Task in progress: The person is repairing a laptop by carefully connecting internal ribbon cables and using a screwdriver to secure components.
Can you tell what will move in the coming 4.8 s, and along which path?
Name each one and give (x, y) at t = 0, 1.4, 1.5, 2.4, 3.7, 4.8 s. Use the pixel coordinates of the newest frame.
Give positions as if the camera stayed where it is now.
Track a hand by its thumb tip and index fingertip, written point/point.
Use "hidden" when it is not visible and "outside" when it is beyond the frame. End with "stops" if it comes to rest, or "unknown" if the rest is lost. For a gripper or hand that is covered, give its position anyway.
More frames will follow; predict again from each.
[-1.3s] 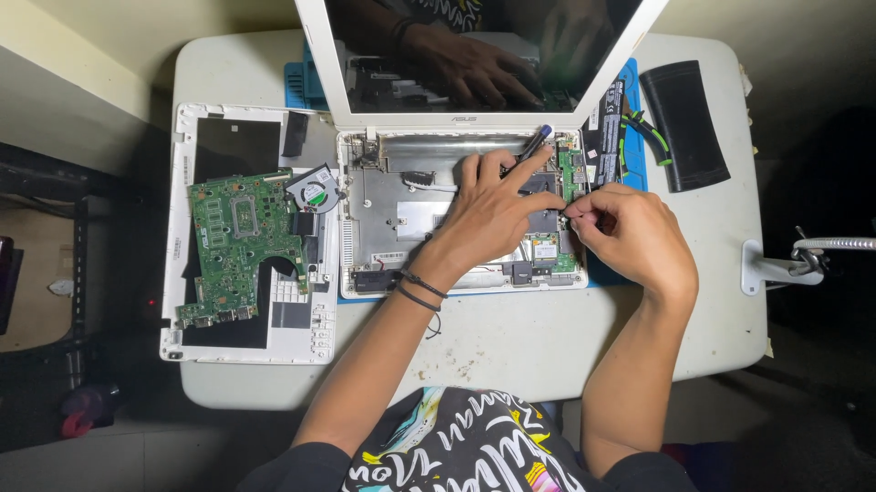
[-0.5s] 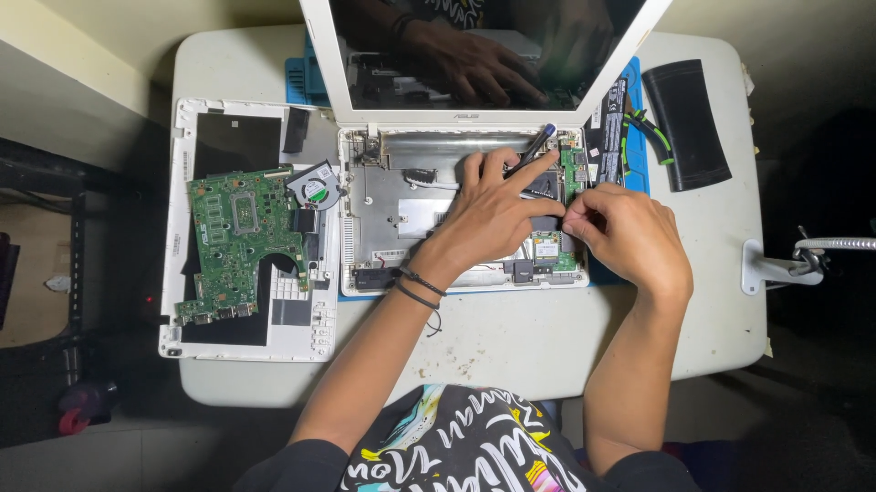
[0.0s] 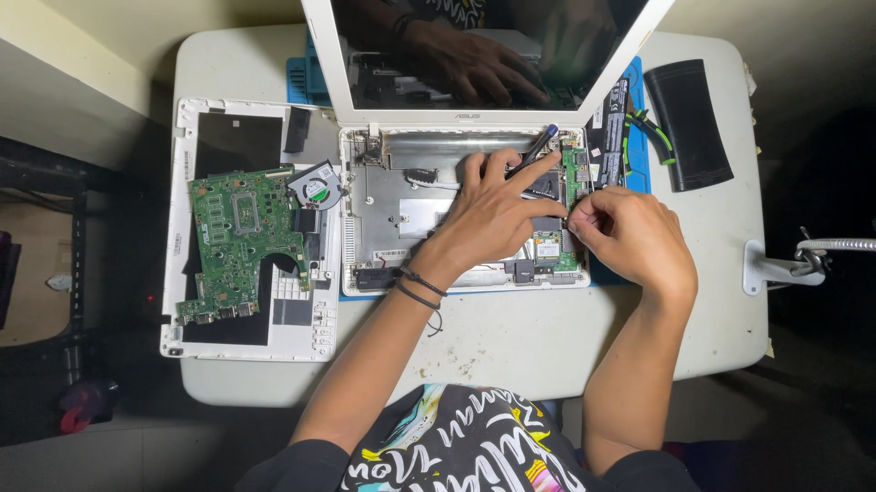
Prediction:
left hand: (516, 217)/(559, 214) (534, 230)/(558, 213) (534, 235)/(558, 215) (548, 237)/(541, 221) stops
right hand: (581, 226)/(582, 233) (562, 240)/(559, 235) (563, 238)/(558, 232) (572, 241)/(571, 236) (570, 238)/(570, 238) (566, 242)/(571, 246)

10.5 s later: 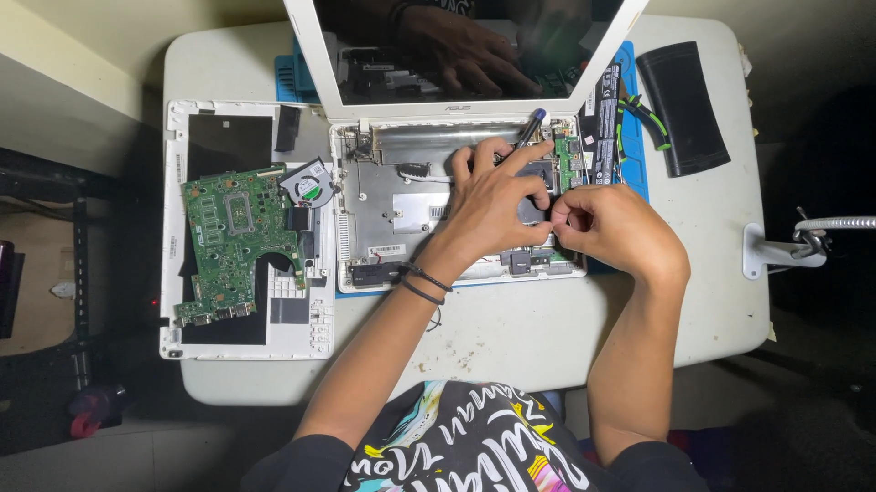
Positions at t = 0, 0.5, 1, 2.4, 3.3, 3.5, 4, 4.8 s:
dark screwdriver with blue cap: (526, 134) (526, 134) (526, 134) (526, 134) (526, 134) (526, 134) (502, 160) (477, 143)
white display cable with black connector: (434, 179) (434, 179) (434, 179) (434, 179) (434, 179) (434, 179) (469, 177) (497, 185)
left hand: (544, 229)/(535, 210) (543, 224)/(539, 210) (540, 222)/(539, 209) (539, 222)/(537, 208) (539, 214)/(538, 210) (539, 215)/(539, 214) (460, 197)/(461, 186) (476, 204)/(468, 205)
right hand: (563, 232)/(571, 236) (561, 232)/(568, 237) (560, 233)/(570, 237) (559, 236)/(559, 236) (565, 182)/(562, 165) (558, 182)/(553, 167) (543, 181)/(543, 176) (606, 188)/(579, 177)

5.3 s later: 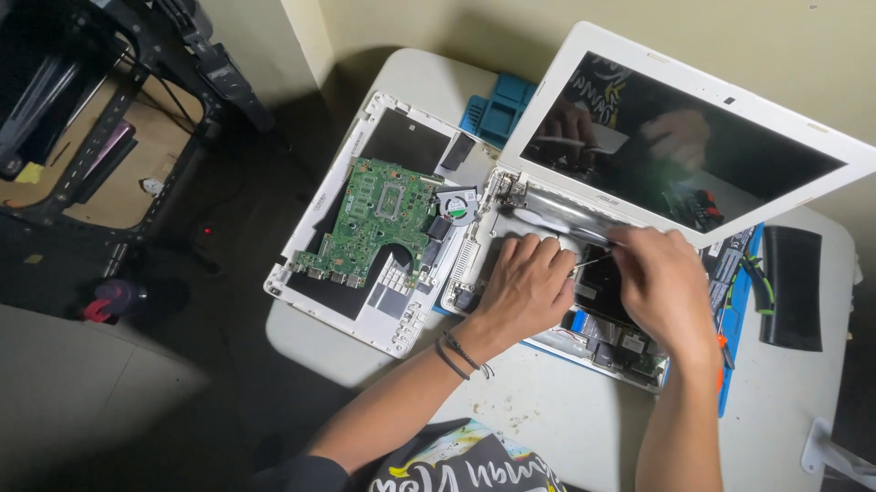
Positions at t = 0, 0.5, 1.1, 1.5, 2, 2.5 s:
white display cable with black connector: (561, 227) (555, 220) (543, 211) (539, 218) (520, 243) (507, 260)
left hand: (564, 277)/(560, 272) (562, 283)/(560, 272) (561, 283)/(560, 276) (569, 280)/(573, 266) (606, 328)/(603, 278) (597, 313)/(595, 274)
right hand: (624, 253)/(609, 239) (603, 238)/(595, 234) (590, 221)/(586, 221) (586, 231)/(580, 231) (570, 259)/(572, 247) (570, 260)/(563, 257)

